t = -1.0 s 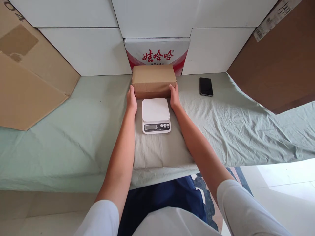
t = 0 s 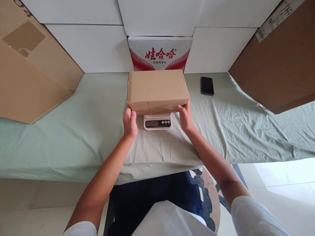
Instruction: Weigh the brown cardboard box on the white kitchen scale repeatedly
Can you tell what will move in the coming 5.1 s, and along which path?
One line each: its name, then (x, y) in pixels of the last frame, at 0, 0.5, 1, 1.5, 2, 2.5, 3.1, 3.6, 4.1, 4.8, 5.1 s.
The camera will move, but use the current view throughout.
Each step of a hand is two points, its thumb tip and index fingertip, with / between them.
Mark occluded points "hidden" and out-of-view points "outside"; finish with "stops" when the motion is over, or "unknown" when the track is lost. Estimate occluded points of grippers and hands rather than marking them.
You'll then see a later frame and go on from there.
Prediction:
small brown cardboard box: (158, 92) (158, 95) (159, 95) (159, 94) (159, 94) (159, 94) (159, 94) (159, 95) (158, 95) (152, 70) (152, 78)
left hand: (132, 111)/(136, 101) (131, 111)/(136, 102) (133, 111)/(136, 100) (125, 110)/(126, 96) (118, 107)/(122, 95) (120, 107)/(123, 96) (121, 107)/(125, 96) (125, 109)/(133, 97) (127, 110)/(136, 100) (118, 79)/(131, 77) (125, 84)/(134, 81)
right hand: (178, 106)/(180, 91) (177, 107)/(179, 93) (178, 107)/(180, 93) (185, 105)/(188, 90) (195, 101)/(194, 92) (194, 100)/(191, 94) (192, 101)/(188, 94) (189, 101)/(185, 93) (185, 103)/(180, 96) (173, 75)/(172, 67) (169, 79)/(169, 72)

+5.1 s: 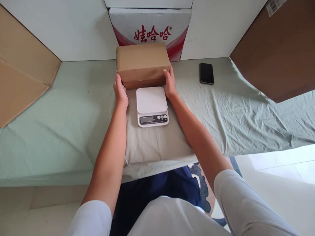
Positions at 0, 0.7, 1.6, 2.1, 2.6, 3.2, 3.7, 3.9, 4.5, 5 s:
small brown cardboard box: (144, 66) (147, 67) (147, 67) (147, 67) (143, 59) (151, 86) stops
left hand: (112, 74)/(123, 70) (117, 71)/(128, 68) (110, 72)/(124, 67) (114, 71)/(127, 69) (103, 81)/(119, 70) (115, 110)/(126, 95) (116, 110)/(126, 95) (115, 110)/(125, 95) (113, 110)/(122, 93) (100, 107)/(110, 90)
right hand: (164, 66)/(164, 57) (168, 67)/(166, 61) (180, 63)/(171, 63) (168, 67)/(165, 62) (174, 67)/(172, 53) (179, 98)/(179, 79) (179, 99)/(179, 81) (178, 99)/(179, 81) (181, 99)/(182, 80) (191, 92)/(189, 79)

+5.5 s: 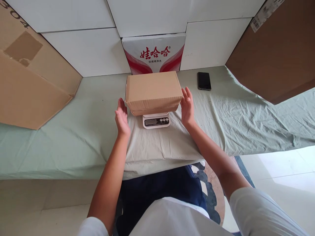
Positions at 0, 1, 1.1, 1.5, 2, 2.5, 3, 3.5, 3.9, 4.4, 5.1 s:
left hand: (114, 111)/(121, 98) (113, 113)/(120, 97) (113, 113)/(120, 97) (114, 114)/(121, 97) (115, 113)/(122, 97) (117, 114)/(126, 97) (120, 113)/(129, 99) (121, 113)/(131, 100) (123, 113)/(132, 100) (123, 112)/(132, 100) (123, 112)/(134, 99)
right hand: (188, 97)/(185, 87) (187, 99)/(183, 88) (187, 99)/(183, 88) (186, 100)/(183, 88) (186, 100)/(182, 88) (185, 101)/(180, 88) (184, 100)/(180, 88) (182, 101)/(179, 88) (182, 102)/(179, 89) (180, 102)/(179, 88) (178, 101)/(178, 86)

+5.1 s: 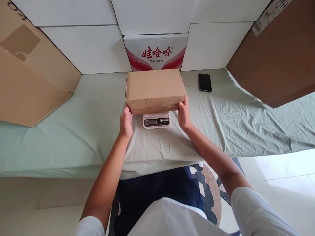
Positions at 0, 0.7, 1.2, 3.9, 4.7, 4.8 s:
small brown cardboard box: (156, 92) (152, 76) (152, 78) (152, 78) (156, 91) (157, 93)
left hand: (123, 111)/(135, 98) (122, 82)/(134, 77) (95, 85)/(115, 75) (127, 80)/(135, 78) (125, 116)/(132, 101) (127, 118)/(133, 102)
right hand: (180, 101)/(180, 86) (172, 76)/(171, 68) (193, 74)/(192, 67) unknown

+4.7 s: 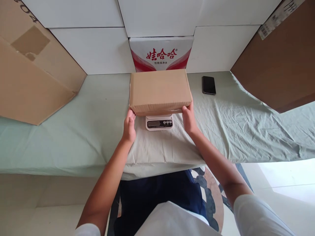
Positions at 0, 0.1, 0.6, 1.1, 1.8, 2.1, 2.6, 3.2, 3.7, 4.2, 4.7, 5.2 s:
small brown cardboard box: (160, 93) (161, 95) (161, 96) (160, 96) (161, 95) (161, 95) (161, 95) (161, 95) (161, 96) (160, 96) (156, 75) (158, 80)
left hand: (129, 118)/(136, 102) (130, 119)/(137, 103) (132, 117)/(137, 102) (132, 116)/(138, 101) (124, 116)/(127, 99) (123, 116)/(128, 100) (124, 116)/(128, 99) (126, 116)/(131, 100) (129, 117)/(135, 102) (131, 117)/(138, 103) (120, 87)/(132, 79) (131, 84)/(139, 82)
right hand: (184, 105)/(187, 88) (183, 107)/(187, 90) (182, 106)/(185, 90) (182, 106)/(185, 90) (193, 104)/(196, 90) (192, 104)/(193, 90) (190, 106)/(190, 92) (188, 107)/(187, 92) (185, 107)/(185, 93) (182, 108)/(184, 92) (180, 86)/(182, 72) (175, 82)/(177, 74)

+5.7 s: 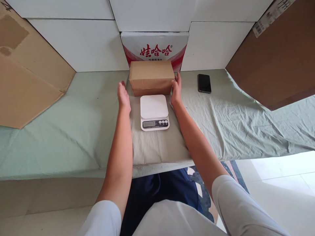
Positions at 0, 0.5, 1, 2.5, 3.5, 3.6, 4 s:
small brown cardboard box: (152, 79) (152, 79) (152, 79) (153, 95) stops
left hand: (116, 82)/(122, 78) (104, 83)/(114, 77) (122, 82)/(130, 80) (122, 120)/(131, 104) (110, 115)/(118, 100) stops
right hand: (174, 79)/(177, 72) (185, 79)/(187, 75) (170, 82)/(168, 77) (179, 106)/(176, 92) (190, 103)/(189, 89) (189, 104)/(188, 89) (189, 104)/(186, 90)

